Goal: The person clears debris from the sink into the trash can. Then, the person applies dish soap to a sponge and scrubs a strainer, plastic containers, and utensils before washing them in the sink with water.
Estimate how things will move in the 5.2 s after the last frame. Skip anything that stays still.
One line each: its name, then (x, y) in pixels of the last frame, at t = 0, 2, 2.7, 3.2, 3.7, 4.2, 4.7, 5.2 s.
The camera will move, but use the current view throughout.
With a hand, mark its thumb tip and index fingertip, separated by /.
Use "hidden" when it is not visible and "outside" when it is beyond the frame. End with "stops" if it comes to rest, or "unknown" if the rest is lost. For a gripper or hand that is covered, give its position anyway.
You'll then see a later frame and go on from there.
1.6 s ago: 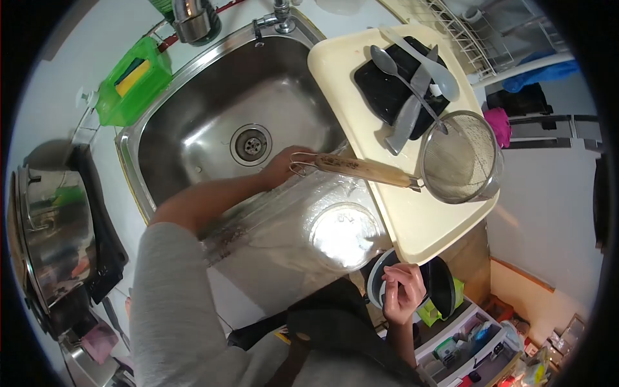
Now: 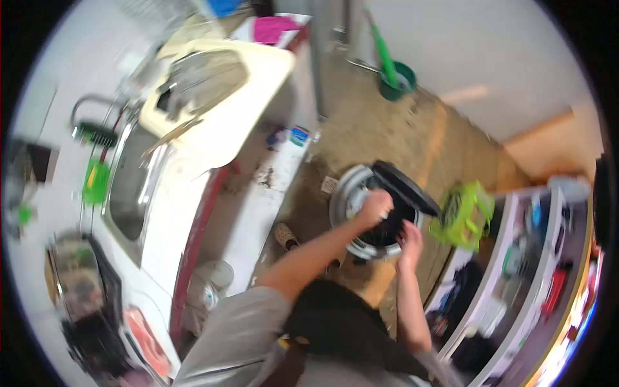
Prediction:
left hand: (387, 213)/(385, 209) (104, 226)/(102, 227) (101, 142)/(105, 136) (110, 172)/(115, 176) (117, 216)/(121, 222) (115, 168)/(120, 164) (119, 194)/(124, 198) (124, 155)/(128, 158)
right hand: (408, 226)/(404, 222) (100, 157)/(106, 162) (94, 146)/(98, 147) (87, 155)/(93, 161) (94, 152)/(98, 156) (93, 160)/(97, 166) (93, 150)/(99, 154) (101, 148)/(101, 143)

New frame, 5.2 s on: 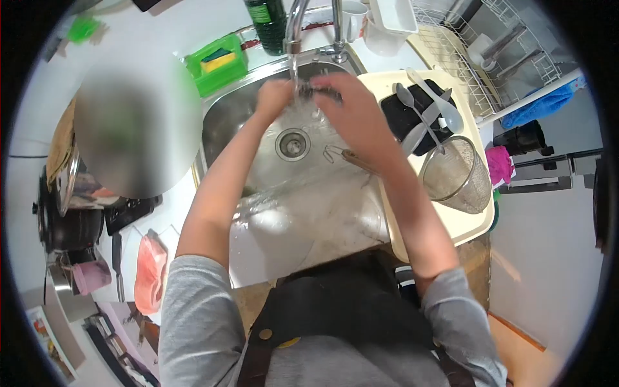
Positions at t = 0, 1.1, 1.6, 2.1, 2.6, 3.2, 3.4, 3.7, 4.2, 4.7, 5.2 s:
yellow and green sponge: (218, 60) (218, 60) (218, 60) (218, 60) (218, 60) (218, 60) (218, 60) (218, 60) (218, 60) (250, 79) (290, 78)
left hand: (290, 88)/(289, 93) (292, 156)/(299, 147) (299, 162)/(297, 159) (323, 132)/(325, 135) (257, 151)/(255, 151) (400, 336)/(409, 332) (412, 351)/(422, 344) (359, 167)/(367, 158) (255, 44)/(251, 43) (243, 80)/(237, 64) (236, 65)/(238, 62)
right hand: (322, 100)/(322, 85) (440, 266)/(439, 258) (440, 270)/(440, 263) (437, 270)/(437, 262) (406, 297)/(409, 289) (416, 358)/(419, 356) (423, 360)/(424, 359) (450, 333)/(449, 330) (372, 197)/(363, 194) (267, 65)/(264, 80) (272, 68)/(271, 70)

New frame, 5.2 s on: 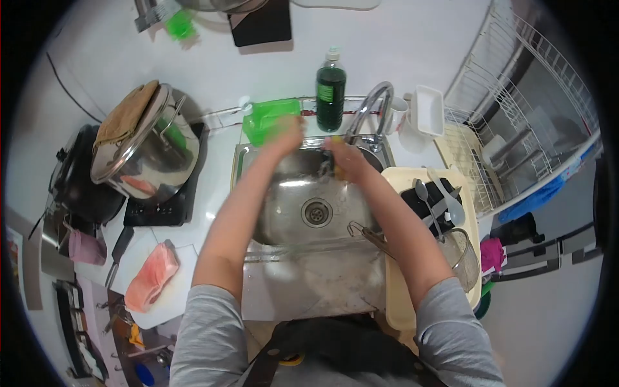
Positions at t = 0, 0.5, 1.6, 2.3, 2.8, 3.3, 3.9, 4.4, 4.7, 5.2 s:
yellow and green sponge: (338, 159) hidden (345, 156) (351, 191) (350, 190) (358, 192) (358, 187) (354, 192) (329, 204) (317, 221)
green plastic tub: (269, 123) (293, 125) (337, 214) (322, 181) (316, 185) (327, 188) (321, 183) (316, 181) (301, 161) (325, 195)
green plastic drain insert: (269, 115) (293, 117) (337, 210) (324, 161) (327, 160) (306, 172) (245, 151) (260, 162) (245, 149) (253, 143)
left hand: (301, 134)/(302, 131) (296, 129)/(299, 122) (340, 208)/(333, 198) (337, 161)/(332, 158) (327, 166)/(325, 160) (310, 171)/(316, 156) (240, 157)/(236, 137) (252, 182)/(255, 163) (236, 168)/(237, 146) (253, 165)/(265, 153)
right hand: (328, 147)/(325, 147) (332, 147)/(337, 152) (329, 150)/(335, 161) (329, 166)/(344, 166) (318, 199)/(341, 150) (342, 187)/(355, 179) (342, 183)/(350, 181) (340, 183)/(343, 185) (318, 184)/(314, 186) (324, 207)/(328, 208)

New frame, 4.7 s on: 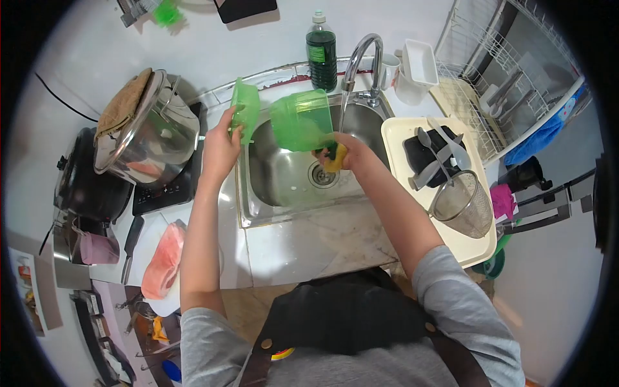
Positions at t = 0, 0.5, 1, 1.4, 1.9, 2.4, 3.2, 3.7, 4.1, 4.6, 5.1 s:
yellow and green sponge: (335, 158) (325, 181) (322, 176) (324, 170) (324, 170) (324, 170) (324, 170) (324, 170) (324, 170) (324, 170) (291, 136)
green plastic tub: (302, 121) (330, 155) (332, 167) (331, 166) (331, 166) (331, 166) (331, 166) (331, 166) (331, 166) (331, 168) (298, 129)
green dish soap bottle: (321, 56) (321, 56) (321, 56) (321, 56) (321, 48) (294, 124) (277, 185) (303, 63) (325, 50) (330, 51) (330, 51)
left hand: (239, 129)/(237, 108) (254, 128)/(265, 115) (248, 115)/(259, 96) (287, 106)/(288, 86) (339, 56)/(309, 45) (305, 113)/(306, 98) (304, 161)/(295, 169) (317, 61)/(306, 51) (338, 62)/(305, 47) (313, 175)/(311, 177) (275, 151)/(280, 148)
right hand: (321, 137)/(317, 140) (329, 164)/(334, 165) (332, 155)/(350, 166) (331, 135)/(329, 132) (370, 155)/(364, 152) (316, 155)/(317, 147) (295, 166)/(276, 181) (354, 160)/(336, 158) (387, 187)/(374, 181) (381, 173)/(366, 169) (353, 118)/(356, 103)

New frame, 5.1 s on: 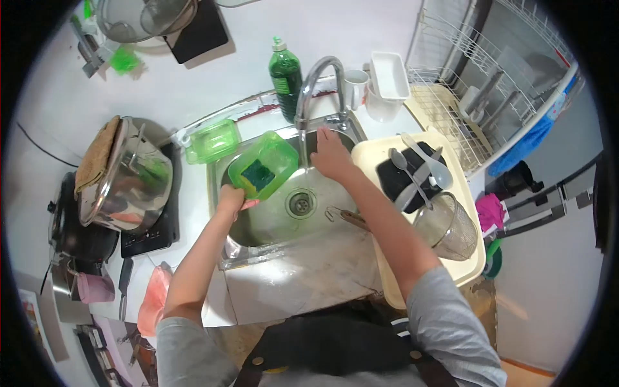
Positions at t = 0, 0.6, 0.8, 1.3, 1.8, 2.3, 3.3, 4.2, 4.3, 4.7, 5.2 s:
yellow and green sponge: (257, 176) (257, 137) (261, 129) (261, 110) (262, 89) (271, 116) (237, 213) (216, 278) stops
green plastic tub: (264, 166) (261, 127) (266, 124) (265, 116) (265, 117) (267, 120) (239, 213) (216, 270) stops
left hand: (244, 192)/(249, 188) (247, 149)/(250, 147) (246, 139)/(247, 145) (274, 119)/(272, 119) (269, 87)/(266, 85) (273, 97)/(277, 102) (249, 239)/(247, 237) (182, 331)/(193, 333) (171, 337)/(187, 334) (134, 336)/(136, 336) (119, 314)/(114, 309)
right hand: (318, 151)/(320, 132) (306, 127)/(308, 123) (306, 117)/(307, 116) (332, 187)/(331, 165) (412, 280)/(407, 263) (406, 284)/(402, 269) (367, 295)/(361, 284) (351, 293)/(345, 290) (313, 314)/(305, 312) (196, 340)/(180, 324) (180, 337)/(167, 318)

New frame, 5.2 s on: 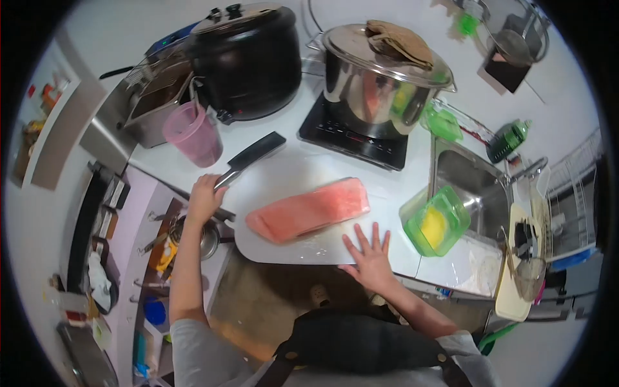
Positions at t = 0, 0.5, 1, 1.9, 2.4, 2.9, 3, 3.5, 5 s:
yellow and green sponge: (432, 226) (432, 226) (432, 226) (457, 216) (434, 214) (462, 199) (455, 214) (515, 186) (536, 166)
mesh strainer with wooden handle: (529, 278) (529, 278) (529, 278) (541, 298) (485, 206) (482, 202) (484, 203) (485, 204) (495, 200)
white cutting board: (305, 215) (280, 203) (271, 191) stops
slab of raw pork: (308, 210) (276, 184) (274, 177) stops
left hand: (225, 189)/(220, 178) (207, 181)/(209, 166) (413, 210)/(424, 206) (465, 215)/(456, 214) (438, 231)/(445, 217) (473, 199)/(456, 205) (462, 214)/(450, 212) (517, 189)/(514, 177) (538, 170)/(532, 163)
right hand: (342, 266)/(346, 237) (303, 242)/(307, 214) (385, 268)/(379, 256) (556, 286)/(563, 278) (506, 194)/(511, 195) (506, 187)/(508, 193) (508, 189)/(509, 196) (520, 187)/(516, 190) (541, 177)/(533, 179)

